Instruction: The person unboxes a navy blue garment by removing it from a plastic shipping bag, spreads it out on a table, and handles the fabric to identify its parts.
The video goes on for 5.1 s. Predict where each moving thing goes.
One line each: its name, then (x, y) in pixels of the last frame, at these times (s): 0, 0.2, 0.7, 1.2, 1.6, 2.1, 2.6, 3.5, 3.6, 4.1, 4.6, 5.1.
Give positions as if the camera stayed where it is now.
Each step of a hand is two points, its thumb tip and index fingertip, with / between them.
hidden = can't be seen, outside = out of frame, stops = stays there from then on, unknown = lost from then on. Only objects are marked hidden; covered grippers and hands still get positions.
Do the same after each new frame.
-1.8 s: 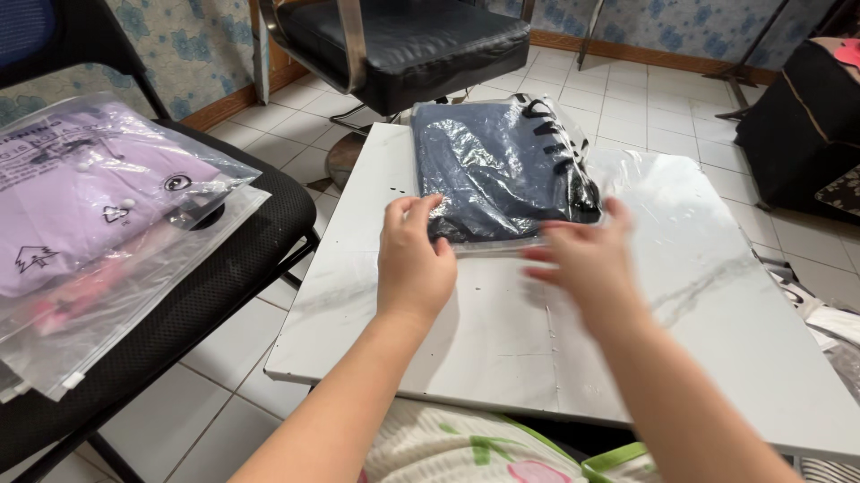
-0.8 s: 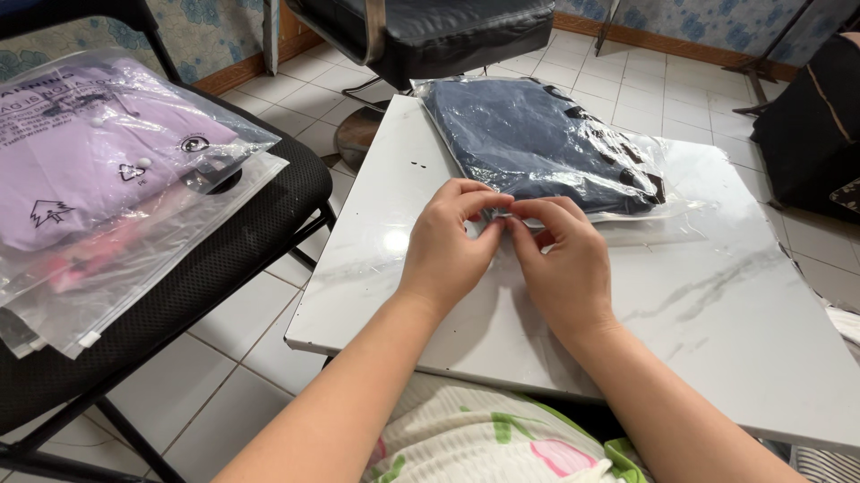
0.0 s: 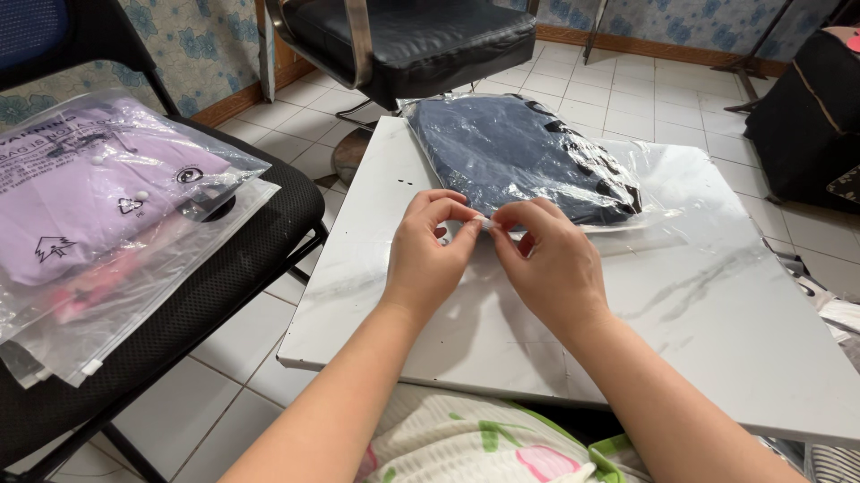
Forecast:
navy blue garment: (517, 157) (516, 156) (498, 156) (503, 166) (512, 174) (516, 158) (465, 162) (557, 187) (556, 192) (572, 196) (505, 168) (536, 203)
clear plastic zip bag with black lettering: (524, 161) (523, 160) (506, 161) (512, 175) (509, 164) (513, 148) (493, 162) (378, 124) (392, 132) (406, 163) (359, 80) (352, 125)
left hand: (477, 222)/(476, 222) (483, 226)/(479, 227) (407, 196)/(410, 203) (448, 193)/(428, 162) (481, 178)/(474, 188) (494, 170)/(494, 169) (457, 182)/(521, 234) (347, 81)/(352, 121) (373, 88)/(372, 132) (384, 101)/(403, 149) (335, 50)/(330, 101) (330, 71)/(314, 107)
right hand: (493, 233)/(498, 225) (494, 236)/(492, 227) (610, 233)/(610, 226) (643, 241)/(646, 215) (564, 242)/(552, 230) (501, 205)/(530, 180) (511, 157)/(509, 147) (676, 154)/(674, 147) (673, 159)/(674, 154) (505, 202)/(515, 156) (592, 102)/(563, 110) (721, 141)/(717, 115)

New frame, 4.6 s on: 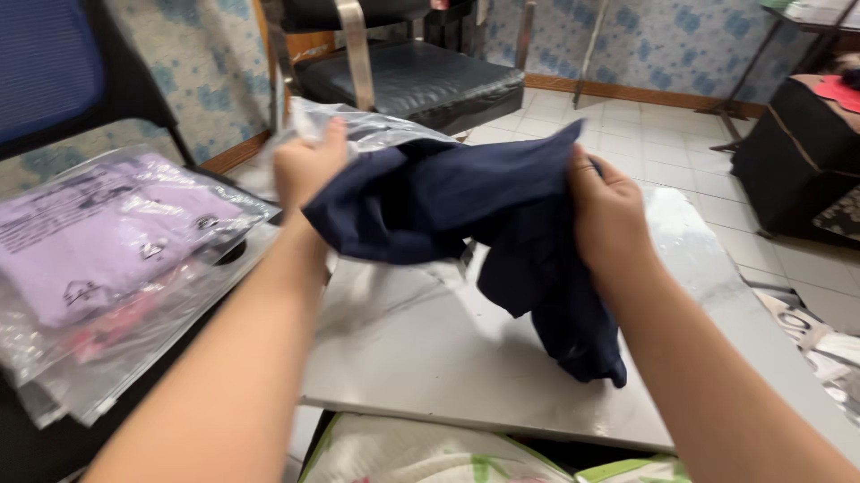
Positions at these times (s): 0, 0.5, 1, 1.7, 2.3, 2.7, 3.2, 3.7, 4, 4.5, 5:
navy blue garment: (497, 215) (530, 245) (548, 255) (549, 305) (487, 284) (555, 229) (566, 241) (552, 199) (591, 201) (538, 296) (501, 241)
clear plastic zip bag with black lettering: (363, 141) (357, 179) (370, 198) (389, 177) (368, 109) (401, 228) (400, 266) (437, 233) (341, 183) (373, 157) (329, 250)
left hand: (342, 116)/(337, 159) (338, 133)/(323, 164) (346, 144)/(345, 169) (372, 158)/(348, 151) (347, 150)/(338, 174) (335, 137)/(370, 154) (333, 157)/(368, 177) (323, 160)/(338, 167) (265, 166)/(298, 167) (441, 186)/(363, 133) (354, 160)/(373, 181)
right hand: (571, 156)/(547, 162) (694, 186)/(688, 162) (492, 297)/(478, 279) (496, 249)/(513, 204) (483, 191)/(472, 203) (588, 148)/(575, 160) (483, 235)/(495, 235) (613, 167)/(596, 167) (686, 174)/(672, 168) (529, 178)/(516, 178) (644, 200)/(617, 198)

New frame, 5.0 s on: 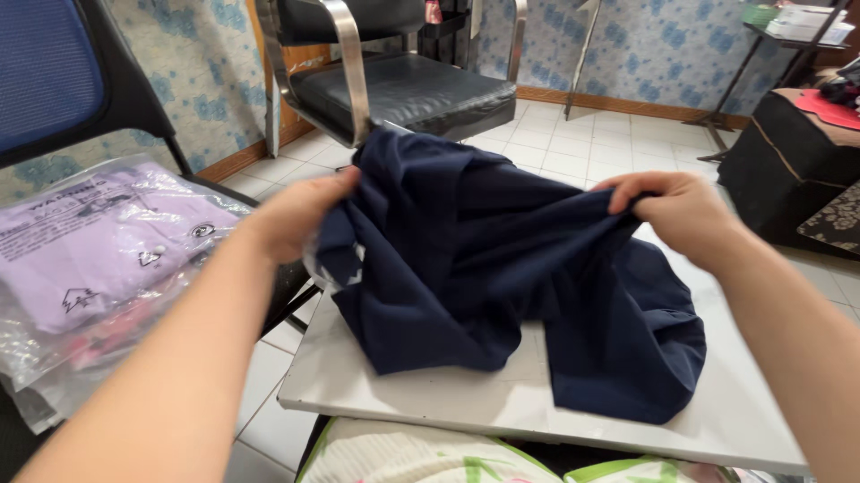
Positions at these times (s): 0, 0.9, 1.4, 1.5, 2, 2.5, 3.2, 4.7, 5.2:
navy blue garment: (504, 255) (514, 280) (585, 305) (585, 305) (585, 305) (585, 305) (531, 259) (524, 269) (547, 264)
clear plastic zip bag with black lettering: (333, 262) (293, 102) (405, 175) (425, 180) (449, 248) (615, 194) (833, 300) (848, 406) (848, 406)
left hand: (360, 173)/(378, 194) (279, 122)/(266, 93) (472, 240)/(480, 183) (417, 200)/(425, 148) (345, 153)/(338, 171) (462, 111)/(440, 78) (720, 307)/(717, 274) (732, 299)/(728, 250) (509, 284)/(478, 235)
right hand: (644, 216)/(617, 214) (509, 282)/(515, 249) (495, 195)/(468, 203) (510, 201)/(482, 203) (567, 227)/(543, 235) (727, 234)/(709, 232) outside (792, 321)/(800, 312) (572, 313)/(601, 262)

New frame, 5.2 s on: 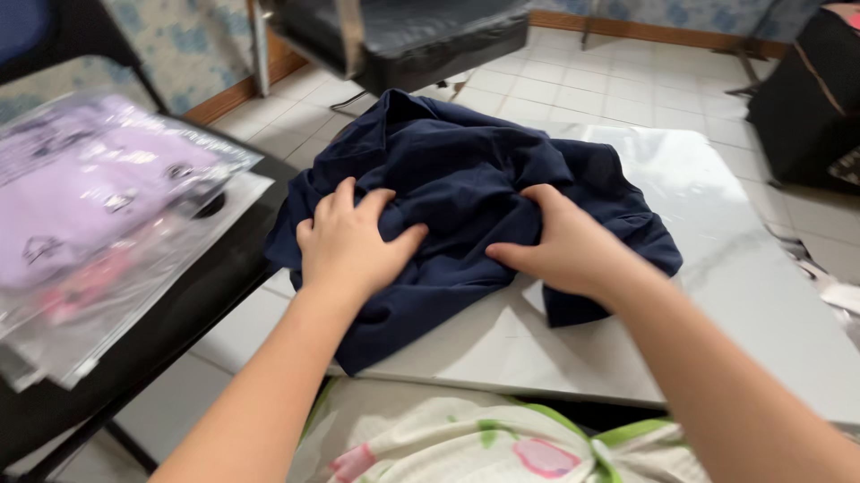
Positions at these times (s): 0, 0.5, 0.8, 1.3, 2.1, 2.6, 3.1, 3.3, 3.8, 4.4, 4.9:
navy blue garment: (464, 208) (379, 189) (395, 186) (415, 203) (428, 186) (401, 216) (399, 212) (375, 228) (422, 211) (437, 187) (458, 207)
left hand: (426, 236)/(389, 189) (267, 191)/(242, 201) (253, 211)/(238, 202) (277, 264)/(274, 228) (343, 265)/(327, 252) (327, 176)/(295, 133) (280, 211)/(246, 214) (253, 201)/(242, 203) (233, 196)/(222, 211) (282, 226)/(268, 214) (306, 218)/(280, 229)
right hand: (493, 255)/(522, 195) (516, 143)/(508, 118) (544, 139)/(544, 118) (356, 318)/(381, 291) (340, 206)/(371, 155) (423, 298)/(413, 263) (524, 211)/(565, 173) (471, 222)/(480, 206) (538, 161)/(566, 126) (557, 193)/(556, 160) (437, 241)/(439, 203)

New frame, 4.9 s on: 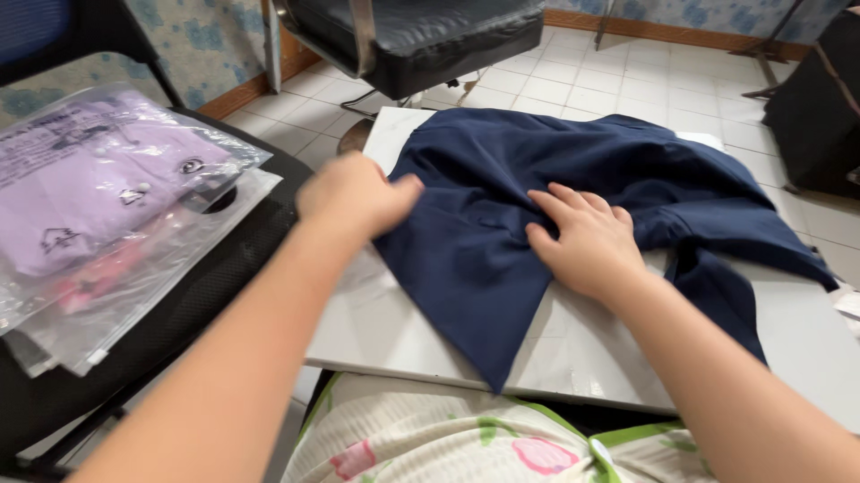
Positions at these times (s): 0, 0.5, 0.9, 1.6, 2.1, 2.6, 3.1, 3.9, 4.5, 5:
navy blue garment: (564, 201) (557, 219) (558, 234) (571, 234) (570, 241) (582, 247) (577, 248) (470, 220) (484, 228) (489, 227)
left hand: (415, 186)/(382, 193) (426, 166)/(401, 156) (402, 183)/(406, 161) (446, 172)/(427, 208) (416, 156)/(413, 179) (428, 160)/(417, 192) (441, 168)/(433, 184) (251, 131)/(236, 146) (532, 198)/(521, 155) (525, 202)/(530, 197)
right hand: (531, 231)/(536, 194) (534, 268)/(532, 230) (447, 179)/(450, 144) (440, 204)/(443, 207) (429, 191)/(431, 200) (493, 189)/(499, 194) (465, 197)/(478, 204) (666, 201)/(675, 215) (619, 206)/(629, 215) (603, 206)/(614, 215)

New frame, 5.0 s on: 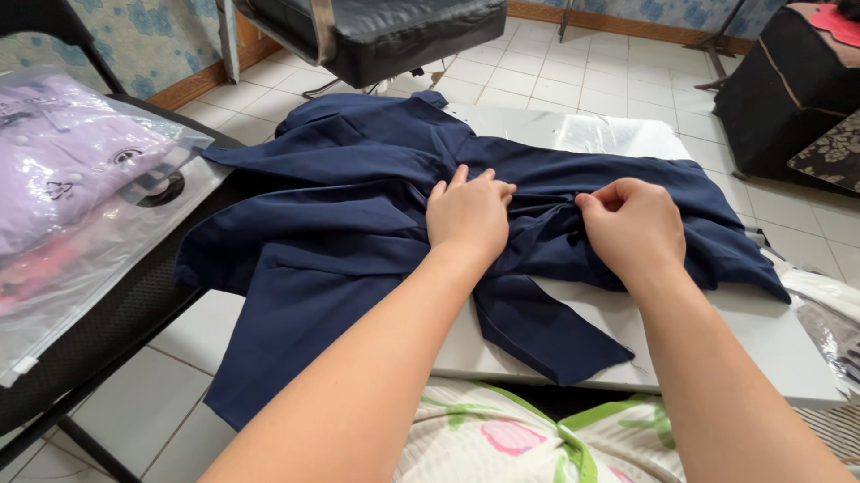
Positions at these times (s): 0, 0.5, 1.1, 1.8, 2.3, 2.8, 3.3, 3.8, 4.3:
navy blue garment: (470, 221) (468, 209) (476, 187) (490, 197) (498, 207) (502, 208) stops
left hand: (506, 196)/(511, 191) (487, 172)/(485, 180) (510, 180)/(493, 172) (458, 181)/(443, 205) (459, 199)/(444, 199) (443, 201)/(441, 204) (451, 187)/(442, 188) (481, 167)/(473, 191) (481, 173)/(475, 192)
right hand: (582, 199)/(593, 208) (636, 187)/(648, 192) (525, 201)/(530, 185) (502, 207)/(504, 188) (502, 216)/(513, 229) (476, 206)/(460, 197) (480, 207)/(468, 196) (493, 188)/(491, 184) (486, 192)/(493, 201)

